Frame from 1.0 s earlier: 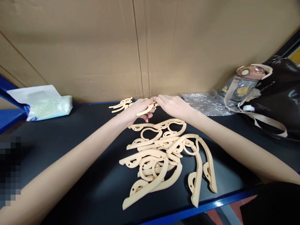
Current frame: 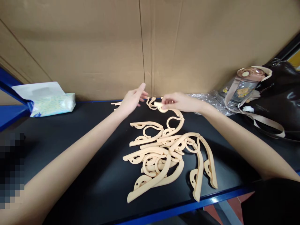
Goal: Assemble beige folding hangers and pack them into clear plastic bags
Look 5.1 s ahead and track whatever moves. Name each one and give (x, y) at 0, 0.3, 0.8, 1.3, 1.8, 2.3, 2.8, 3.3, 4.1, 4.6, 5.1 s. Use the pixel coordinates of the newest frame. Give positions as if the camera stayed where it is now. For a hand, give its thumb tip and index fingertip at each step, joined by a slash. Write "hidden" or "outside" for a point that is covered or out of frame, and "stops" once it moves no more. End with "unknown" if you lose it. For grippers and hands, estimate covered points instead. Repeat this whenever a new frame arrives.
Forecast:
beige folding hanger: (173, 120) (179, 105) (209, 106) (167, 105) (147, 104) (144, 108) (155, 112) (180, 106) (188, 113) (186, 105) (161, 89)
beige hanger end piece: hidden hidden (165, 99) (132, 103) hidden hidden hidden hidden hidden hidden hidden
left hand: (145, 87)/(147, 96) (161, 89)/(162, 94) (165, 98)/(166, 104) (139, 89)/(139, 96) (157, 96)/(159, 98) (157, 104)/(158, 105) (152, 82)/(158, 95) (155, 94)/(156, 96) (166, 89)/(162, 103) (152, 93)/(148, 100) (159, 94)/(156, 99)
right hand: (161, 110)/(163, 110) (167, 84)/(167, 84) (173, 78)/(170, 85) (184, 68)/(185, 75) (165, 94)/(162, 95) (161, 100)/(161, 103) (162, 94)/(161, 99) (164, 88)/(159, 90) (172, 90)/(167, 92) (182, 71)/(181, 78) (175, 90)/(173, 90)

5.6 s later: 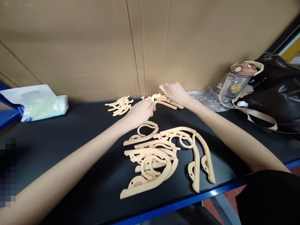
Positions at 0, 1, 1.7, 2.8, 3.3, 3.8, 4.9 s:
beige folding hanger: (146, 129) (149, 124) (147, 124) (200, 106) (185, 107) (149, 89) (147, 102)
beige hanger end piece: hidden hidden hidden (154, 120) (138, 104) (135, 108) (135, 108)
left hand: (155, 102)/(153, 111) (142, 104)/(131, 116) (145, 109)/(140, 117) (156, 103)/(153, 111) (139, 97)/(137, 98) (145, 94)/(148, 95) (151, 91)/(152, 99)
right hand: (165, 91)/(163, 94) (151, 114)/(152, 114) (151, 114)/(153, 114) (166, 84)/(166, 92) (178, 73)/(176, 77) (171, 89)/(172, 86) (164, 99)/(161, 98)

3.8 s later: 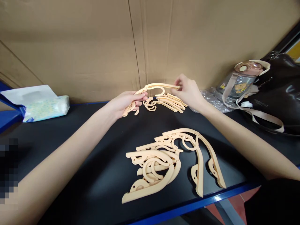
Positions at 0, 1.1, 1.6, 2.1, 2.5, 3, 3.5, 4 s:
beige folding hanger: (151, 89) (149, 103) (145, 106) (147, 101) (150, 83) (153, 79) (165, 98) (195, 107)
left hand: (147, 94)/(149, 96) (153, 91)/(154, 100) (155, 93)/(155, 104) (144, 86)/(150, 100) (141, 89)/(144, 83) (140, 84)/(144, 86) (145, 85)/(147, 89) (151, 92)/(151, 100)
right hand: (173, 89)/(174, 86) (165, 100)/(163, 98) (170, 91)/(168, 93) (146, 100)/(151, 104) (164, 89)/(160, 86) (157, 86)/(163, 91) (156, 86)/(158, 85) (166, 80)/(163, 86)

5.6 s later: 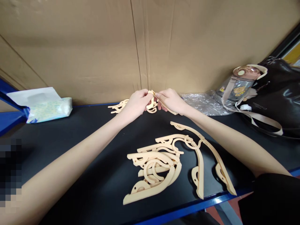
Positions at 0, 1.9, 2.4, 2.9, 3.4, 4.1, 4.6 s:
right hand: (155, 94)/(155, 105) (170, 98)/(169, 99) (172, 112)/(170, 113) (173, 101)/(173, 99) (175, 103)/(173, 100) (175, 102)/(177, 99) (175, 99)/(176, 95)

